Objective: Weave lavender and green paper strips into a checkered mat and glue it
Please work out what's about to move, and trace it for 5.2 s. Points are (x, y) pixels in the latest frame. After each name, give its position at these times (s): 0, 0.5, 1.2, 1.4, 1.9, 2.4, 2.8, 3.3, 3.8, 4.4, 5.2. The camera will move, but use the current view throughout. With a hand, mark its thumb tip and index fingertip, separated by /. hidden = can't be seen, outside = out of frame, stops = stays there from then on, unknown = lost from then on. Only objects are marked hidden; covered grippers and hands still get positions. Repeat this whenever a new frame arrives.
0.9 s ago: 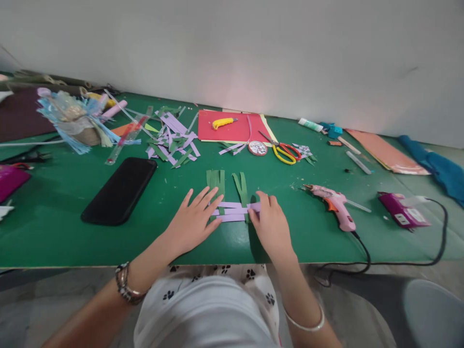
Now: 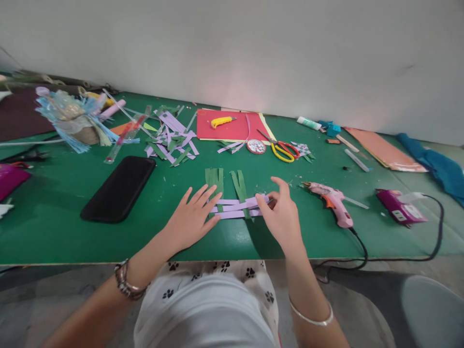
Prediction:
right hand: (258, 196)/(269, 180) (257, 197)/(259, 189) (257, 202)/(256, 192) (257, 204)/(254, 194) (256, 206)/(249, 195) (255, 204)/(251, 193) (257, 205)/(251, 193) (257, 205)/(252, 194) (256, 204)/(251, 194) (256, 204)/(252, 192) (241, 203)/(225, 191)

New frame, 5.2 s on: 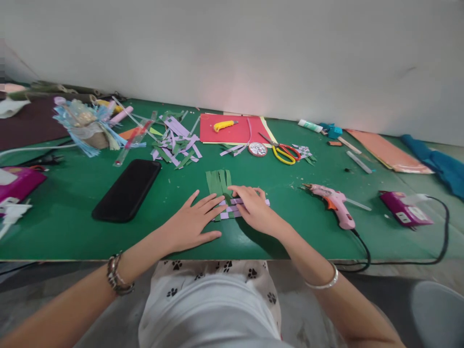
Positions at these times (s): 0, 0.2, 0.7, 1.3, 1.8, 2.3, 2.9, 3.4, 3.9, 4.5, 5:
left hand: (222, 233)/(228, 209) (222, 234)/(229, 207) (221, 235)/(229, 208) (219, 234)/(230, 211) (221, 240)/(233, 218) (222, 242)/(235, 215) unknown
right hand: (242, 204)/(227, 192) (244, 207)/(227, 192) (229, 199)/(225, 185) (229, 186)/(233, 190) (229, 188)/(232, 189) (229, 185)/(233, 187) (230, 185)/(233, 186) (227, 179)/(231, 183) (231, 184)/(229, 185) (219, 207)/(214, 202) (218, 206)/(215, 200)

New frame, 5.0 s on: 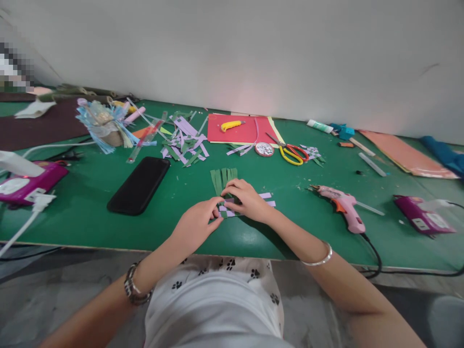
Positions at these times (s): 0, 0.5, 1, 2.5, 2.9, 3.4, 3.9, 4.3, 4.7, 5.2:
left hand: (218, 217)/(225, 207) (219, 224)/(223, 211) (239, 253)/(237, 216) (229, 245)/(233, 214) (227, 243)/(231, 214) (227, 241)/(230, 214) (223, 241)/(225, 212) (222, 243)/(226, 212) (221, 242)/(225, 212) (222, 239)/(226, 213)
right hand: (224, 204)/(221, 198) (239, 208)/(234, 189) (244, 232)/(242, 212) (259, 204)/(253, 201) (261, 206)/(254, 207) (262, 206)/(257, 204) (261, 209)/(255, 206) (271, 210)/(265, 208) (250, 215)/(247, 211) (241, 210)/(238, 204)

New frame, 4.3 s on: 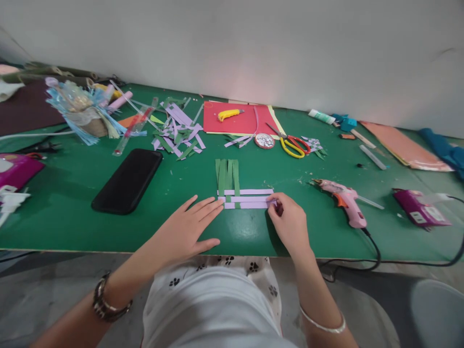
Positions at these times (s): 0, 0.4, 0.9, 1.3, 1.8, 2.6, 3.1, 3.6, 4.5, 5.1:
left hand: (221, 242)/(224, 209) (220, 241)/(224, 209) (221, 238)/(224, 210) (223, 229)/(224, 210) stops
right hand: (272, 206)/(266, 204) (250, 211)/(247, 208) (241, 207)/(237, 201) (247, 200)/(246, 193) (247, 187)/(249, 194) (241, 191)/(242, 194) (241, 189)/(238, 190) (245, 195)/(243, 195) (241, 190)/(245, 196) (239, 188)/(242, 194)

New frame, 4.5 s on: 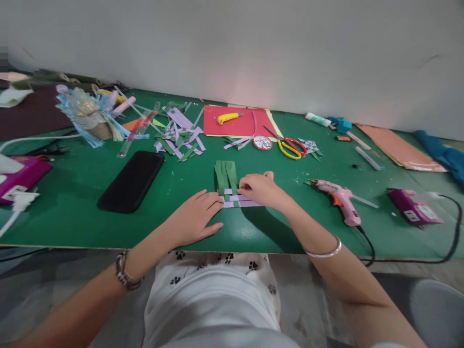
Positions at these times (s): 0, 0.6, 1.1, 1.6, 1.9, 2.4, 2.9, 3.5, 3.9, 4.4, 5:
left hand: (220, 223)/(222, 209) (222, 224)/(222, 210) (221, 225)/(221, 209) (222, 226)/(222, 208) (223, 228)/(222, 207) (224, 210)/(223, 204) (224, 210)/(223, 204) (221, 213)/(226, 203) stops
right hand: (239, 190)/(244, 196) (238, 188)/(241, 194) (239, 192)/(241, 197) (240, 192)/(245, 195) (244, 201)/(240, 192) (239, 207)/(236, 198) (236, 207)/(232, 197) (238, 203)/(233, 198) (238, 172)/(229, 167) (226, 166)/(219, 160) (231, 163)/(230, 162)

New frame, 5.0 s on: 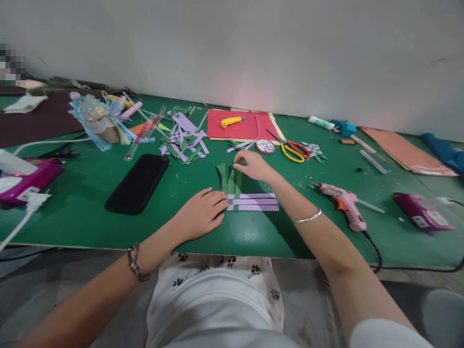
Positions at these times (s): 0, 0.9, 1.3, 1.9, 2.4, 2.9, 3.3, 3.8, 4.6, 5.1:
left hand: (223, 213)/(227, 209) (222, 214)/(232, 209) (222, 214)/(232, 209) (222, 215)/(231, 209) (222, 215)/(231, 210) (222, 216)/(234, 210) (223, 216)/(233, 210) (223, 217)/(234, 210) (228, 229)/(235, 209) (227, 228)/(235, 210)
right hand: (235, 166)/(233, 165) (229, 168)/(224, 170) (233, 168)/(227, 168) (235, 168)/(229, 171) (234, 167)/(226, 165) (232, 169)/(223, 165) (229, 168)/(222, 164) (228, 166)/(223, 164) (231, 173)/(218, 179) (222, 176)/(223, 176)

